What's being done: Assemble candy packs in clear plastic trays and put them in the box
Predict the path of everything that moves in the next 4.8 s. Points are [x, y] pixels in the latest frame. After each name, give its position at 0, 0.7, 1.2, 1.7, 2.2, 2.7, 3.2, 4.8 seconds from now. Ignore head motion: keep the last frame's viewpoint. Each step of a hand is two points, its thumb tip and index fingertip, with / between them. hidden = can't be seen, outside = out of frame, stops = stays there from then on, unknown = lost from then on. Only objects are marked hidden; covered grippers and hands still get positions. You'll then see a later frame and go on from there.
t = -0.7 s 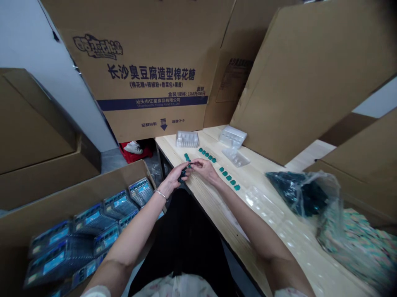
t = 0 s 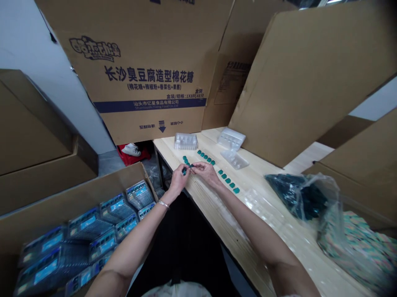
handful of green candies: [184, 172] [184, 178] [182, 178] [178, 177] [178, 173] [180, 180] [179, 179] [196, 180]
green candy piece: hidden hidden hidden [182, 171] [188, 167] [192, 170] hidden [194, 175]
left hand: [190, 169]/[190, 168] [187, 177]/[190, 176] [188, 178]/[190, 177] [179, 162]/[185, 170] [187, 169]/[188, 168] [186, 178]/[188, 177] [186, 176]/[187, 177] [206, 179]/[206, 178]
right hand: [191, 169]/[192, 166] [192, 167]/[190, 166] [190, 170]/[187, 171] [184, 172]/[183, 169] [189, 170]/[189, 165] [193, 169]/[191, 170] unknown

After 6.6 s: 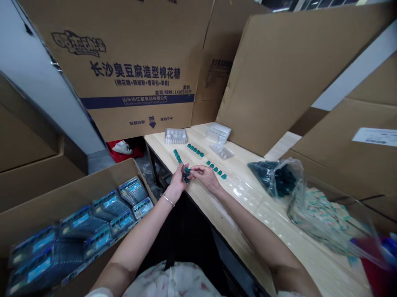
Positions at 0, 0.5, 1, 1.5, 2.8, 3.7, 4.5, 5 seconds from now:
handful of green candies: [185, 174] [187, 182] [188, 184] [188, 185] hidden [183, 182] hidden hidden
green candy piece: [189, 170] [196, 168] [197, 170] [198, 171] [196, 172] hidden [196, 173] [196, 173]
green candy piece: hidden hidden hidden hidden hidden [185, 177] [202, 168] [200, 176]
left hand: [184, 161]/[190, 164] [197, 170]/[196, 168] [196, 170]/[195, 173] [197, 171]/[197, 173] [197, 185]/[200, 185] [182, 163]/[192, 170] [197, 180]/[197, 176] [198, 186]/[199, 186]
right hand: [190, 172]/[190, 170] [199, 171]/[199, 168] [199, 170]/[200, 170] [199, 173]/[197, 170] [196, 173]/[194, 173] [189, 179]/[186, 177] [203, 171]/[202, 167] [200, 177]/[197, 177]

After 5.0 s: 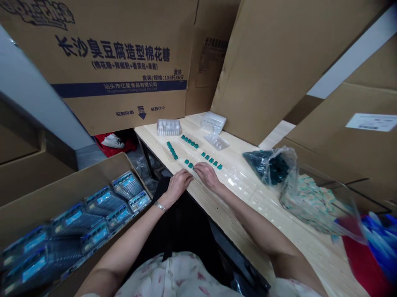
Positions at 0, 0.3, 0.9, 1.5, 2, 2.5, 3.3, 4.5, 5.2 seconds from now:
green candy piece: hidden hidden [183, 173] [195, 166] [195, 169] [199, 171] [199, 170] hidden hidden
green candy piece: hidden hidden hidden hidden hidden hidden hidden [182, 180] [199, 168]
left hand: [193, 178]/[194, 178] [194, 178]/[194, 178] [181, 157]/[192, 164] [196, 169]/[196, 164] [195, 168]/[199, 166] [196, 182]/[199, 181] [196, 182]/[199, 182] [181, 162]/[188, 164] [199, 173]/[200, 166]
right hand: [195, 169]/[191, 169] [194, 168]/[193, 170] [185, 176]/[183, 173] [199, 165]/[198, 166] [199, 168]/[198, 166] [200, 172]/[198, 171] [201, 170]/[199, 170] [192, 176]/[194, 172] [203, 168]/[202, 167]

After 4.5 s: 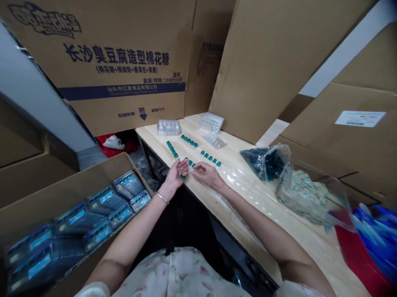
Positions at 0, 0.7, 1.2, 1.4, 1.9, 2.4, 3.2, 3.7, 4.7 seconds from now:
green candy piece: [182, 177] [198, 165] [199, 168] [198, 168] [202, 172] stops
left hand: [181, 160]/[188, 162] [198, 169]/[199, 163] [197, 170]/[203, 164] [198, 170]/[204, 164] [198, 182]/[201, 182] [198, 182]/[201, 182] [197, 180]/[200, 181] [265, 166]/[274, 168] [278, 173]/[281, 170]
right hand: [191, 173]/[193, 169] [201, 164]/[201, 164] [201, 167]/[200, 165] [202, 167]/[202, 167] [204, 172]/[202, 172] [203, 172]/[201, 173] [202, 177]/[201, 174] [264, 214]/[256, 212] [295, 243]/[284, 241]

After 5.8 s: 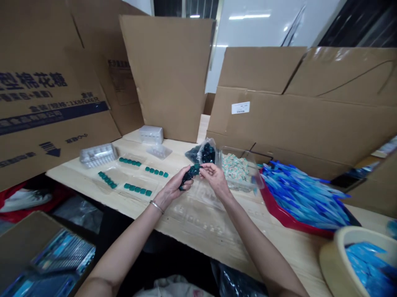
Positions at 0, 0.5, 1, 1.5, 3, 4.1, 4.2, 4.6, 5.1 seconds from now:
handful of green candies: [189, 175] [168, 180] [155, 190] [144, 197] [141, 208] [143, 213] [144, 213] [143, 211] [145, 198]
green candy piece: [199, 167] [178, 169] [171, 173] [158, 179] [149, 196] [176, 174] [175, 175] [173, 176] hidden
left hand: [191, 167]/[193, 171] [167, 172]/[169, 175] [155, 183]/[159, 179] [143, 191]/[149, 185] [143, 205]/[146, 196] [144, 208]/[151, 201] [146, 208]/[152, 201] [144, 206]/[150, 199] [146, 193]/[148, 193]
right hand: [199, 169]/[200, 166] [181, 168]/[185, 167] [172, 172]/[170, 168] [158, 182]/[158, 174] [149, 197]/[149, 194] [173, 174]/[173, 174] [172, 176]/[171, 176] [170, 177]/[171, 181] [156, 188]/[155, 185]

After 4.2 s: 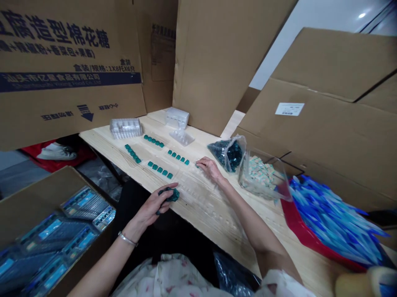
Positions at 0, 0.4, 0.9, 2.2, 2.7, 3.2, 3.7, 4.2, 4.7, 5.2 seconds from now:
handful of green candies: [171, 195] [170, 193] [174, 182] [188, 180] [188, 180] [190, 180] [191, 182] [186, 184] [182, 187] [182, 179]
left hand: [174, 191]/[177, 185] [173, 189]/[176, 183] [176, 177]/[176, 177] [193, 179]/[192, 174] [193, 178]/[192, 174] [194, 179]/[192, 177] [198, 182]/[195, 179] [193, 184]/[193, 178] [186, 184]/[187, 180] [186, 173]/[185, 174]
right hand: [196, 165]/[194, 165] [193, 166]/[192, 169] [184, 174]/[182, 170] [200, 173]/[197, 168] [199, 173]/[198, 171] [197, 172]/[196, 169] [198, 179]/[197, 175] [203, 170]/[203, 169] [197, 170]/[195, 174] [190, 178]/[189, 173]

